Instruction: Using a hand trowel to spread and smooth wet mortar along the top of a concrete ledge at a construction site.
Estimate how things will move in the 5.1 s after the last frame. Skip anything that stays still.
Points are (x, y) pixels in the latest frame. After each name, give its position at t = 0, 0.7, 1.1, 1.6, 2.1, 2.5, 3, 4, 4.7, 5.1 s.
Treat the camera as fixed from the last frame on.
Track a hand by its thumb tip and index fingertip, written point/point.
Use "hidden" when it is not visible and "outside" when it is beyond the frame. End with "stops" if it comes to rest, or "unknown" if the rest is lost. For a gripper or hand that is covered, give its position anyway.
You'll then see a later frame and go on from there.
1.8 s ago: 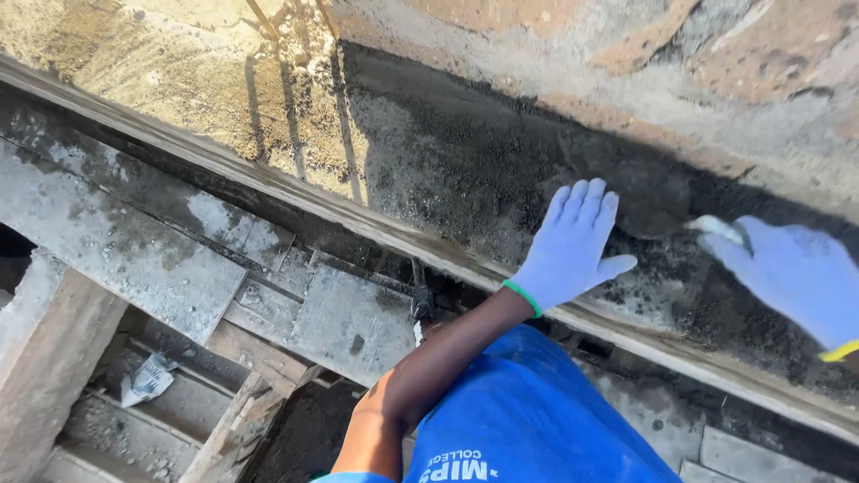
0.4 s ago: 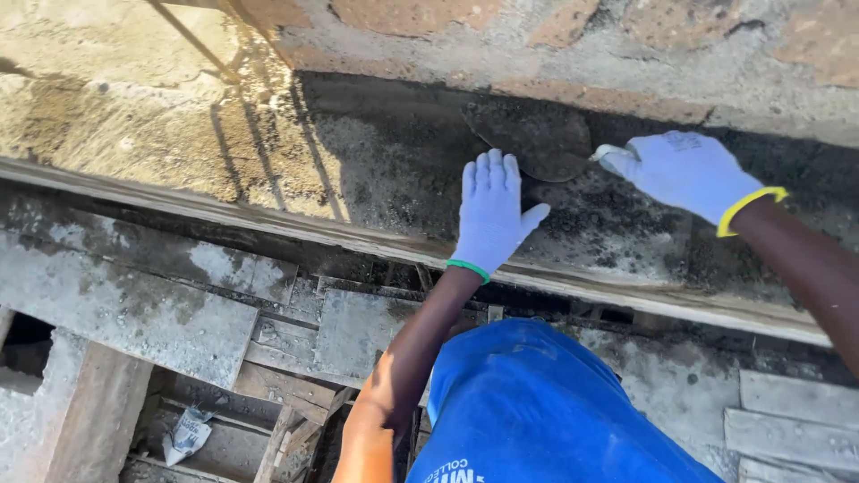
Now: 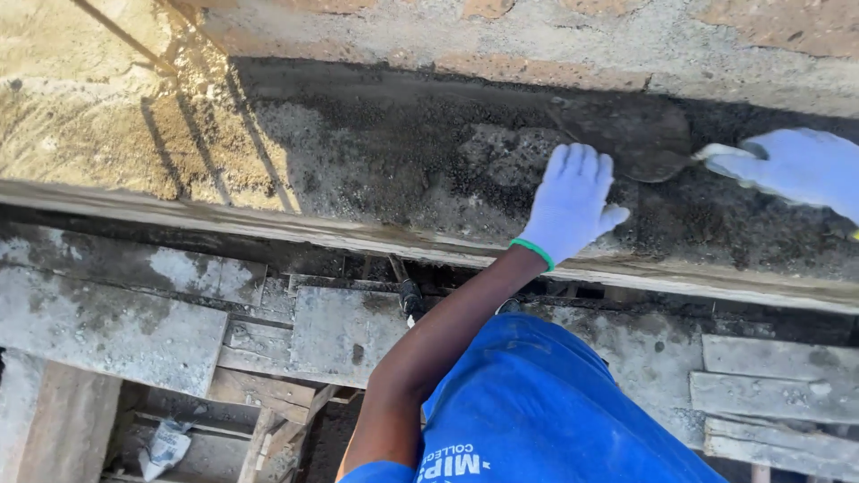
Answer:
steel trowel with white handle: (650, 141) (553, 185) (549, 175) (543, 131) (601, 174) (531, 123) (602, 159) (450, 111) (279, 95) (353, 102)
left hand: (632, 208)/(601, 155) (472, 280)/(460, 246) (456, 276)/(439, 244) (531, 179)/(507, 131) (579, 229)/(564, 182) (519, 175)/(490, 129) (594, 215)/(564, 161) (310, 144)/(281, 128) (297, 149)/(259, 129) (312, 146)/(271, 131)
right hand: (714, 158)/(751, 190) (632, 199)/(643, 217) (624, 192)/(627, 189) (595, 136)/(640, 174) (665, 190)/(702, 206) (592, 140)/(624, 139) (657, 165)/(700, 203) (493, 118)/(538, 145) (321, 100)/(357, 114) (390, 104)/(440, 115)

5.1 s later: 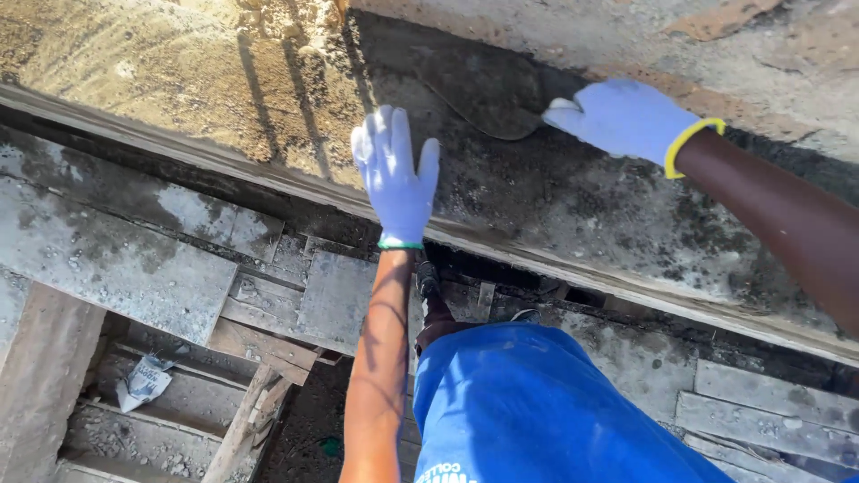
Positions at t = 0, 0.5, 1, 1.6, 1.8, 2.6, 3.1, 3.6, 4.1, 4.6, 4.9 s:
steel trowel with white handle: (502, 98) (692, 194) (622, 225) (669, 209) (706, 189) (784, 188) (841, 233) (751, 174) (849, 207) outside outside
left hand: (434, 135)/(399, 112) (420, 135)/(400, 117) (418, 133)/(402, 113) (424, 134)/(410, 117) (429, 132)/(415, 113) (758, 232)/(728, 180) (835, 277)/(817, 227) (723, 229)/(702, 187) (835, 262)/(797, 210) outside outside
right hand: (544, 108)/(603, 134) (745, 254)/(756, 243) (701, 260)/(686, 271) (739, 256)/(740, 279) (783, 239)/(795, 249) (845, 199)/outside outside (833, 190)/(826, 220) outside outside outside

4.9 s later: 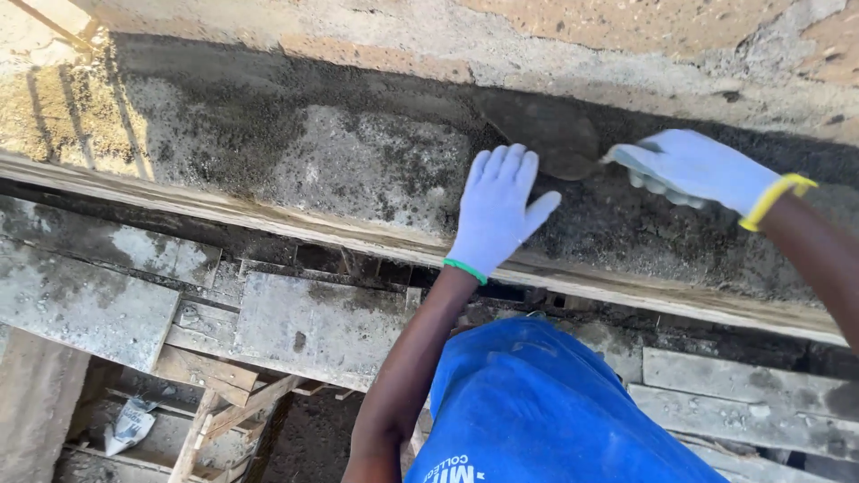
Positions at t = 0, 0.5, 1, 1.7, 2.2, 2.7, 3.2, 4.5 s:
steel trowel with white handle: (560, 140) (567, 186) (555, 203) (554, 145) (559, 165) (563, 184) (595, 157) (657, 150)
left hand: (560, 192)/(532, 156) (562, 245)/(548, 236) (423, 267)/(404, 247) (370, 277)/(354, 258) (517, 193)/(493, 158) (524, 223)/(497, 187) (604, 216)/(571, 173) (597, 176)/(605, 157)
right hand: (622, 155)/(636, 190) (630, 204)/(663, 240) (632, 235)/(640, 236) (626, 162)/(661, 170) unknown

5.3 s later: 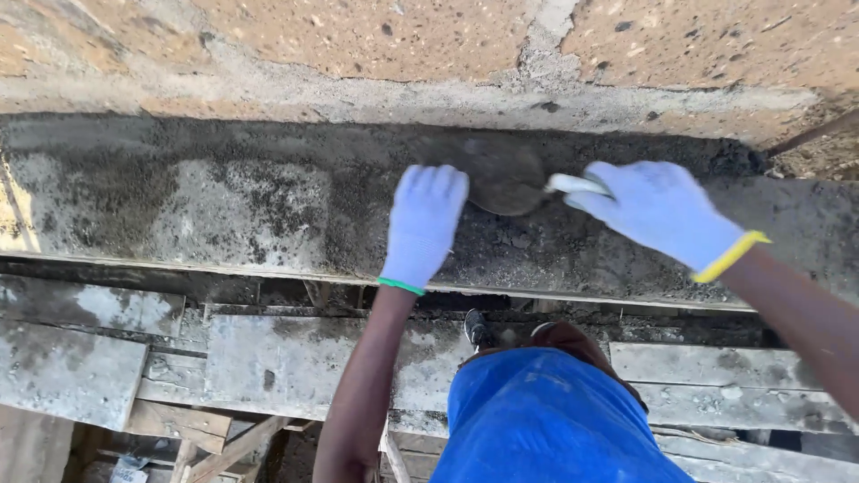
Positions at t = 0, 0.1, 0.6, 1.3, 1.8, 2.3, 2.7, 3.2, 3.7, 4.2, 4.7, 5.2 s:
steel trowel with white handle: (505, 177) (487, 172) (595, 176) (732, 205) (720, 181) (774, 219) (719, 189) (681, 204) (649, 224) (748, 214) (633, 186) (597, 192)
left hand: (454, 203)/(465, 179) (438, 193)/(446, 172) (542, 197)/(543, 173) (694, 208)/(683, 205) (673, 197)/(668, 184) (729, 234)/(713, 219) (669, 203)/(670, 183) (637, 213)/(636, 194) (599, 245)/(597, 221) (696, 229)/(690, 221) (582, 203)/(591, 187) (556, 208)/(555, 191)
right hand: (574, 198)/(600, 201) (549, 188)/(579, 187) (677, 191)/(695, 179) (831, 204)/outside (807, 184)/outside outside (809, 200)/outside (767, 211)/(822, 241) (734, 216)/(769, 234) (838, 215)/outside (721, 198)/(730, 187) (687, 209)/(697, 193)

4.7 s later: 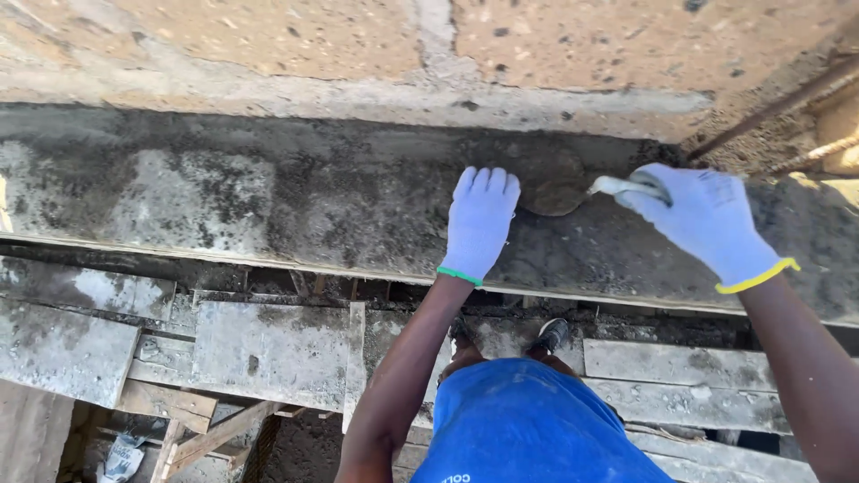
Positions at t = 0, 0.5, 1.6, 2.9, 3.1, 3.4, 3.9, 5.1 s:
steel trowel with white handle: (550, 180) (520, 185) (363, 162) (539, 173) (585, 172) (674, 187) (546, 175) (195, 148)
left hand: (503, 195)/(509, 179) (474, 198)/(473, 182) (340, 187)/(346, 159) (488, 194)/(499, 182) (538, 197)/(545, 184) (630, 206)/(627, 194) (500, 185)/(505, 176) (222, 156)/(213, 143)
right hand: (623, 193)/(638, 183) (591, 203)/(606, 188) (413, 172)/(435, 171) (617, 183)/(624, 180) (676, 171)/(682, 178) (777, 195)/(792, 199) (625, 188)/(614, 156) (237, 163)/(246, 138)

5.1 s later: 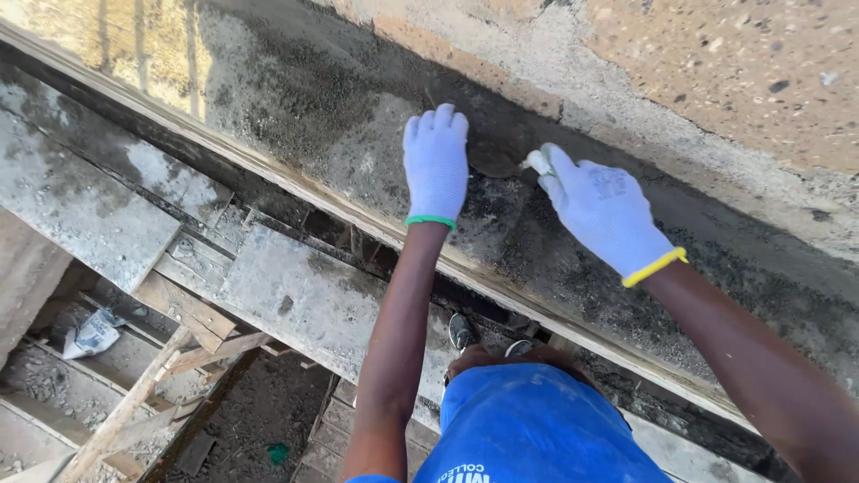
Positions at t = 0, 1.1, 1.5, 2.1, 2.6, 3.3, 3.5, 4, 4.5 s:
steel trowel with white handle: (493, 144) (512, 144) (401, 92) (291, 36) (346, 68) (471, 149) (394, 112) (244, 31) (273, 46)
left hand: (462, 142)/(462, 125) (455, 168)/(469, 137) (390, 139)/(397, 109) (292, 75)/(299, 51) (344, 105)/(360, 90) (380, 172)/(377, 167) (391, 159)/(369, 143) (381, 169)/(369, 159) (375, 174)/(366, 164)
right hand: (545, 184)/(551, 155) (560, 178)/(560, 154) (438, 127)/(451, 104) (308, 45)/(338, 35) (381, 91)/(400, 90) (545, 178)/(529, 148) (448, 127)/(445, 110) (279, 40)/(293, 44) (306, 46)/(353, 81)

